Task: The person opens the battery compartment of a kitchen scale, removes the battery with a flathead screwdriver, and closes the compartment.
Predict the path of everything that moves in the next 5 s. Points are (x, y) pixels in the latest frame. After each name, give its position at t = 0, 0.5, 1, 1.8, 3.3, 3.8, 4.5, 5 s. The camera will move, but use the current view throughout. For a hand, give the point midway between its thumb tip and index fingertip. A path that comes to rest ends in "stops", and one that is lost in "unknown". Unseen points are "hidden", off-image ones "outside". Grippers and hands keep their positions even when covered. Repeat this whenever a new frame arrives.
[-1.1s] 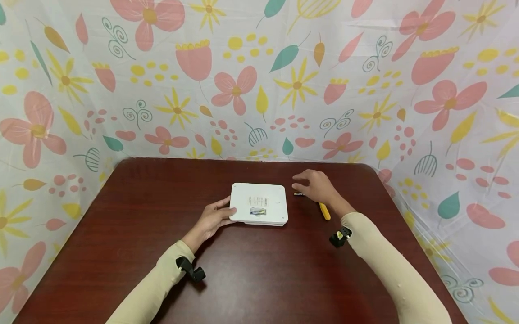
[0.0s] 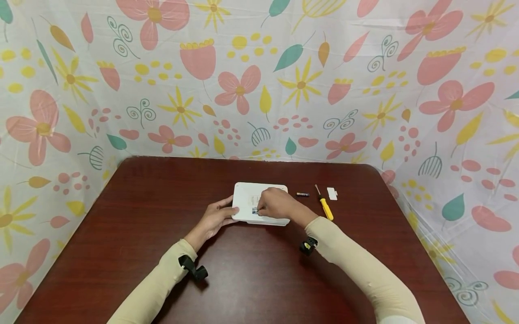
small blue battery: (257, 212) (256, 211) (256, 211) (272, 203) (301, 201) stops
right hand: (269, 214) (271, 210) (272, 213) (281, 204) (309, 201) (314, 200) (342, 183) (344, 194)

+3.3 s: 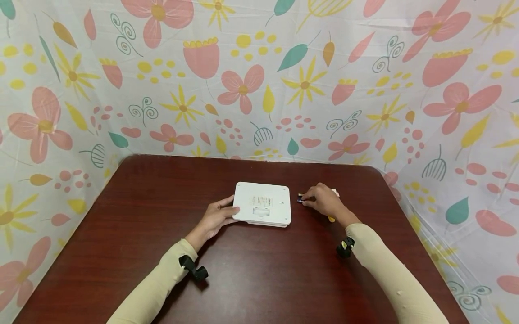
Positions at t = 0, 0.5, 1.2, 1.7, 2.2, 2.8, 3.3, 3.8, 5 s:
white battery compartment cover: (335, 192) (335, 192) (335, 192) (333, 194) (335, 194) (328, 195) (311, 197) (285, 196) (260, 210)
right hand: (311, 202) (316, 201) (344, 184) (347, 195) (349, 193) (339, 190) (323, 194) (298, 198) (269, 216)

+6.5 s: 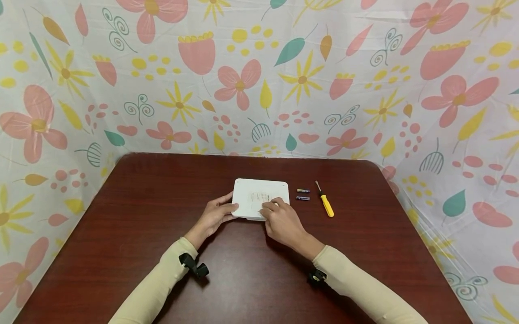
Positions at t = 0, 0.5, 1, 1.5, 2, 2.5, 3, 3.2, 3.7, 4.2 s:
white kitchen scale: (261, 200) (260, 200) (261, 200) (261, 200) (261, 199) (264, 194) (265, 189) (265, 189) (266, 189) (267, 200)
right hand: (273, 216) (292, 195) (294, 206) (292, 208) (293, 208) (297, 207) (300, 203) (301, 203) (299, 200) (304, 207)

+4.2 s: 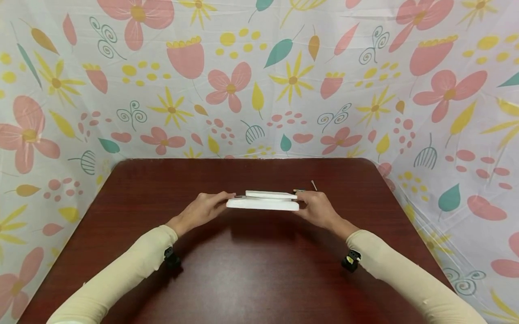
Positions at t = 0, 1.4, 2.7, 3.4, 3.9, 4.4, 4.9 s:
white kitchen scale: (263, 202) (260, 215) stops
right hand: (300, 207) (297, 205) (297, 208) (299, 207) (293, 233) (293, 240) (294, 236)

